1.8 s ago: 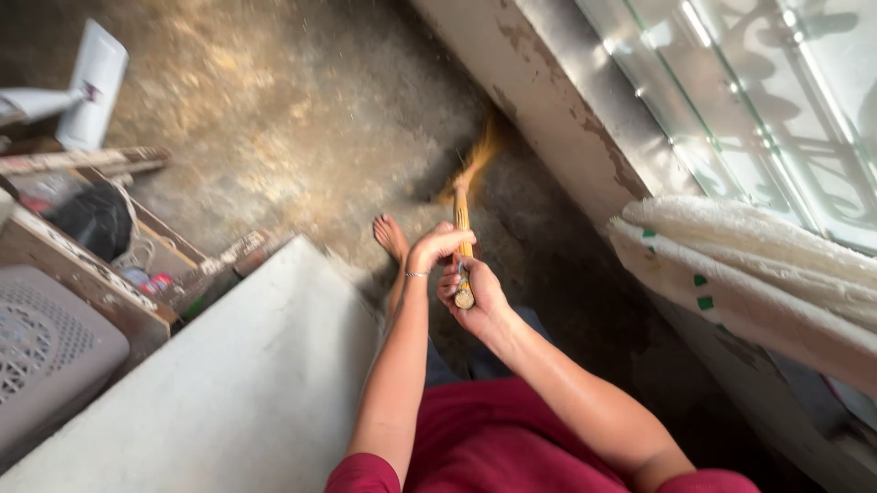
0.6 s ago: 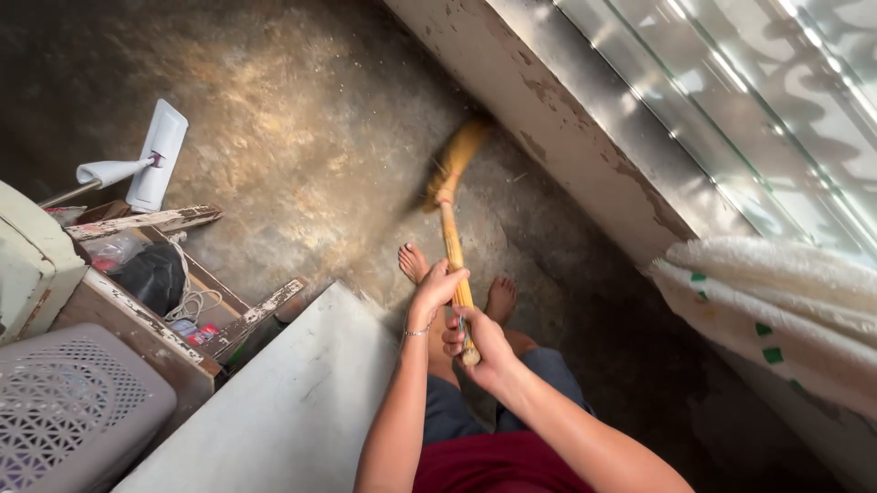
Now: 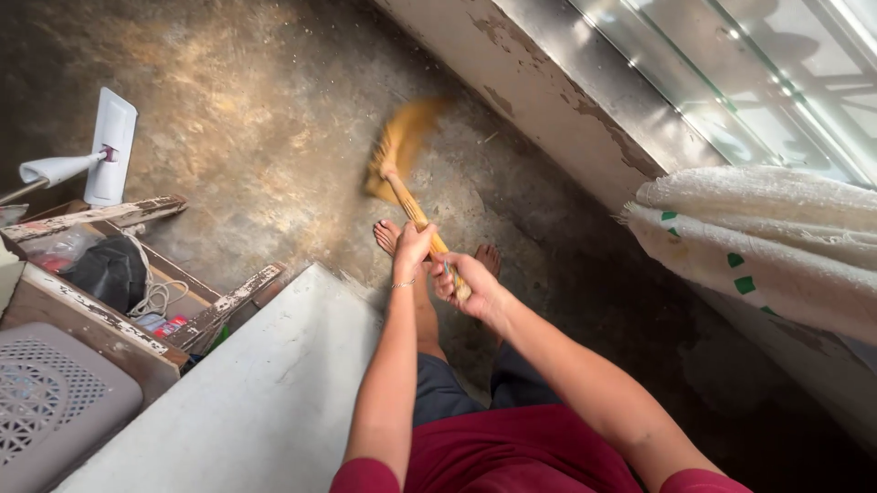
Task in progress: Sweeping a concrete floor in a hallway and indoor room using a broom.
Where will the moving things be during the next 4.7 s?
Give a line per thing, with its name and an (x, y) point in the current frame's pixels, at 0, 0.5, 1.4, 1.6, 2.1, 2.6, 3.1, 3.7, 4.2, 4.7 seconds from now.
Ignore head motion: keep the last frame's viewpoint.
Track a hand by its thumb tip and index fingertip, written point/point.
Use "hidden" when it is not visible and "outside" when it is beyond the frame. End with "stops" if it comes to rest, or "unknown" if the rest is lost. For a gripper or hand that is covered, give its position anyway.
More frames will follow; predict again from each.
yellow grass broom: (400, 190) (468, 208) (463, 194) (460, 199) (472, 238) (369, 140) (440, 199) (303, 107) (276, 82) (345, 135)
left hand: (435, 225)/(433, 232) (474, 238)/(472, 247) (460, 260)/(461, 259) (465, 238)/(460, 241) (470, 294)/(466, 288) (410, 206)/(397, 203) (421, 226)/(444, 246) (286, 152)/(308, 153) (238, 132)/(251, 129) (244, 135)/(252, 137)
right hand: (438, 256)/(437, 259) (461, 261)/(460, 263) (413, 283)/(415, 286) (436, 250)/(436, 253) (456, 335)/(457, 338) (425, 263)/(426, 259) (423, 263)/(426, 267) (329, 216)/(332, 215) (297, 160)/(303, 163) (355, 242)/(361, 245)

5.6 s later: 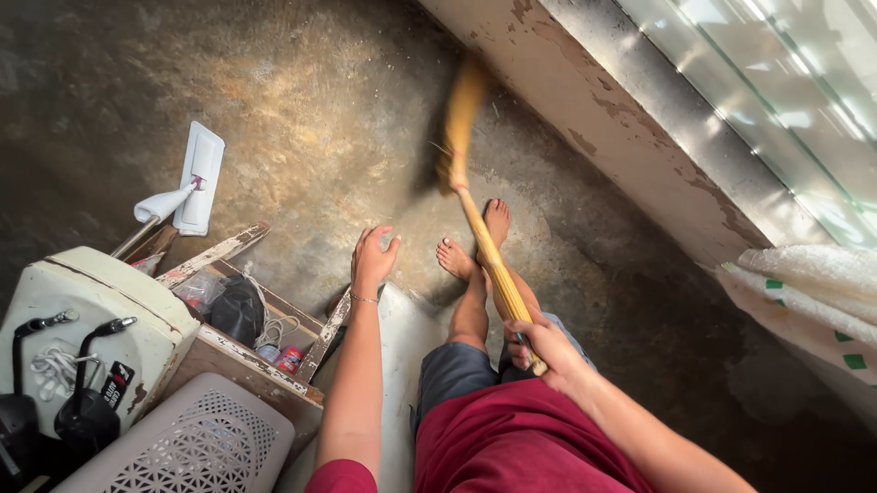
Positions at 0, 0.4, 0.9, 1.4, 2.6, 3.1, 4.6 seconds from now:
yellow grass broom: (466, 203) (428, 168) (458, 186) (490, 119) (450, 131) (478, 84) outside
left hand: (398, 236)/(390, 227) (400, 232)/(387, 221) (405, 212)/(393, 202) (417, 200)/(406, 189) (399, 210)/(392, 200) (396, 194)/(392, 185) (285, 200)/(282, 191)
right hand: (511, 327)/(505, 300) (457, 236)/(462, 240) (546, 264)/(547, 263) (541, 242)/(554, 205) (561, 262)/(557, 223) (514, 187)/(524, 155) (257, 0)/(262, 7)

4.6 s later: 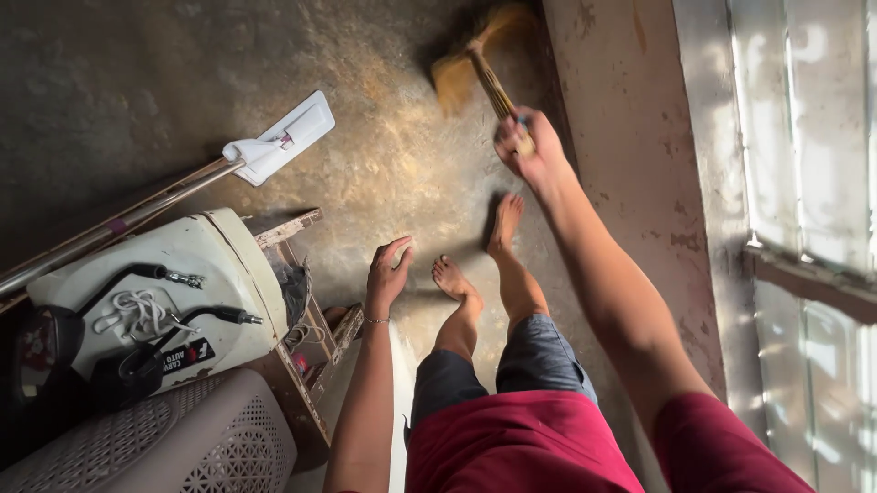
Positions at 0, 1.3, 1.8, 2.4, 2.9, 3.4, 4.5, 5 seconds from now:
yellow grass broom: (482, 67) outside outside outside outside outside outside outside
left hand: (411, 249)/(408, 236) (394, 183)/(389, 174) (382, 151)/(378, 141) (329, 78)/(324, 69) (315, 31)/(310, 24) outside outside outside
right hand: (514, 109)/(516, 118) outside/(556, 1) (547, 72)/(544, 33) outside outside outside outside outside

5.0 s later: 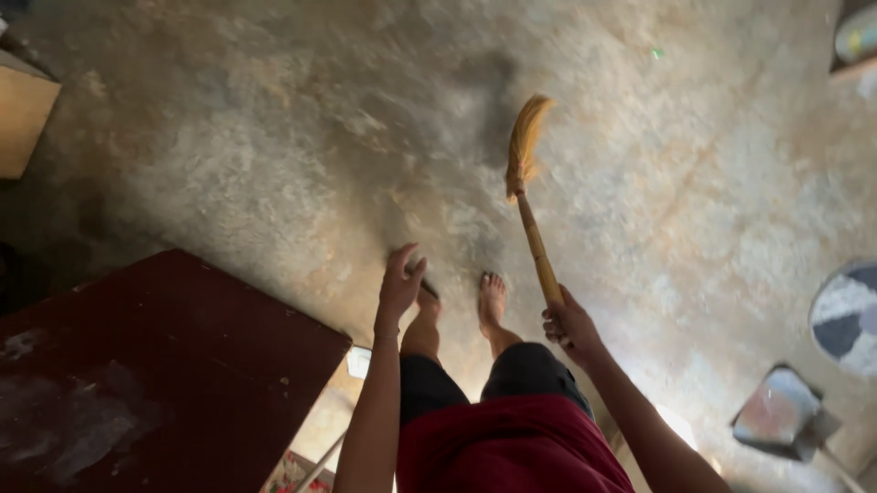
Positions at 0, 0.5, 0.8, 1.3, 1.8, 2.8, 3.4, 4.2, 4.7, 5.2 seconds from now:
yellow grass broom: (523, 205) (353, 152) (197, 153) (231, 121) (244, 76) (215, 58) (353, 37) (420, 47) outside outside
left hand: (424, 260)/(417, 243) (324, 226)/(319, 213) (252, 231)/(245, 220) (186, 245)/(179, 236) (99, 154)/(110, 147) (43, 60)/(47, 43) (216, 6)/outside outside outside outside
right hand: (551, 303)/(550, 283) (402, 246)/(417, 222) (276, 220)/(283, 201) (289, 146)/(284, 149) (273, 160)/(293, 146) (254, 122)/(255, 125) (338, 118)/(353, 115) (409, 92)/(404, 98) outside outside

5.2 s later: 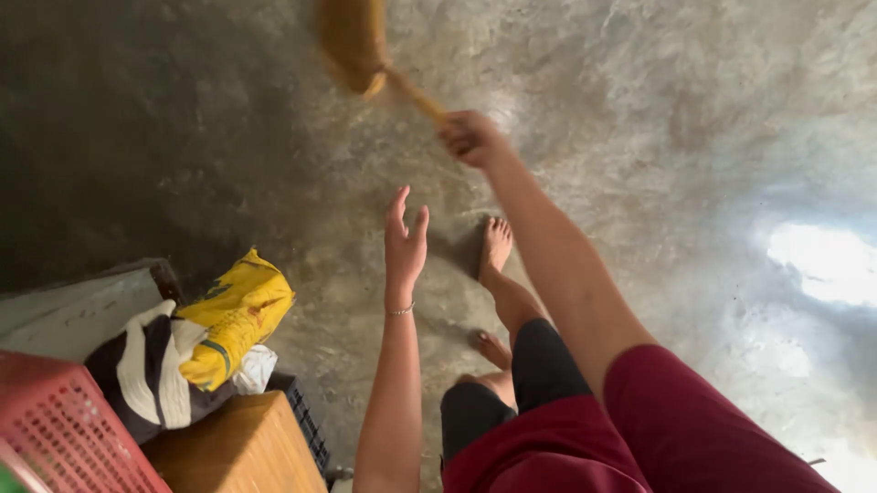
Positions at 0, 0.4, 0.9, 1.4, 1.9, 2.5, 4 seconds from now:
yellow grass broom: (399, 82) (539, 97) (292, 8) (470, 59) (722, 150) (561, 149) (545, 172)
left hand: (425, 208)/(406, 186) (411, 159)/(397, 134) (280, 125)/(271, 105) (289, 125)/(285, 105) (403, 134)/(399, 110) (388, 155)/(384, 132) (404, 137)/(400, 113)
right hand: (443, 113)/(449, 121) (584, 184)/(576, 181) (369, 114)/(369, 108) (520, 160)/(509, 168) (690, 235)/(692, 230) (559, 291)/(580, 274) (548, 294)/(544, 283)

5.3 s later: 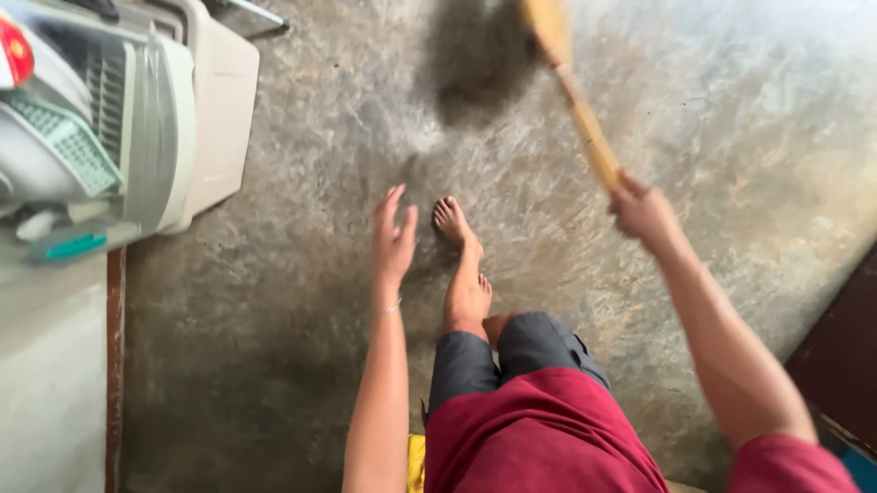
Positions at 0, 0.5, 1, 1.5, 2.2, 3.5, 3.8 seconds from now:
yellow grass broom: (566, 84) (514, 76) outside outside outside outside outside
left hand: (414, 208)/(402, 187) (499, 109)/(488, 87) outside outside outside outside outside
right hand: (615, 188)/(616, 171) (593, 153)/(584, 142) outside (810, 45)/(806, 18) outside outside outside

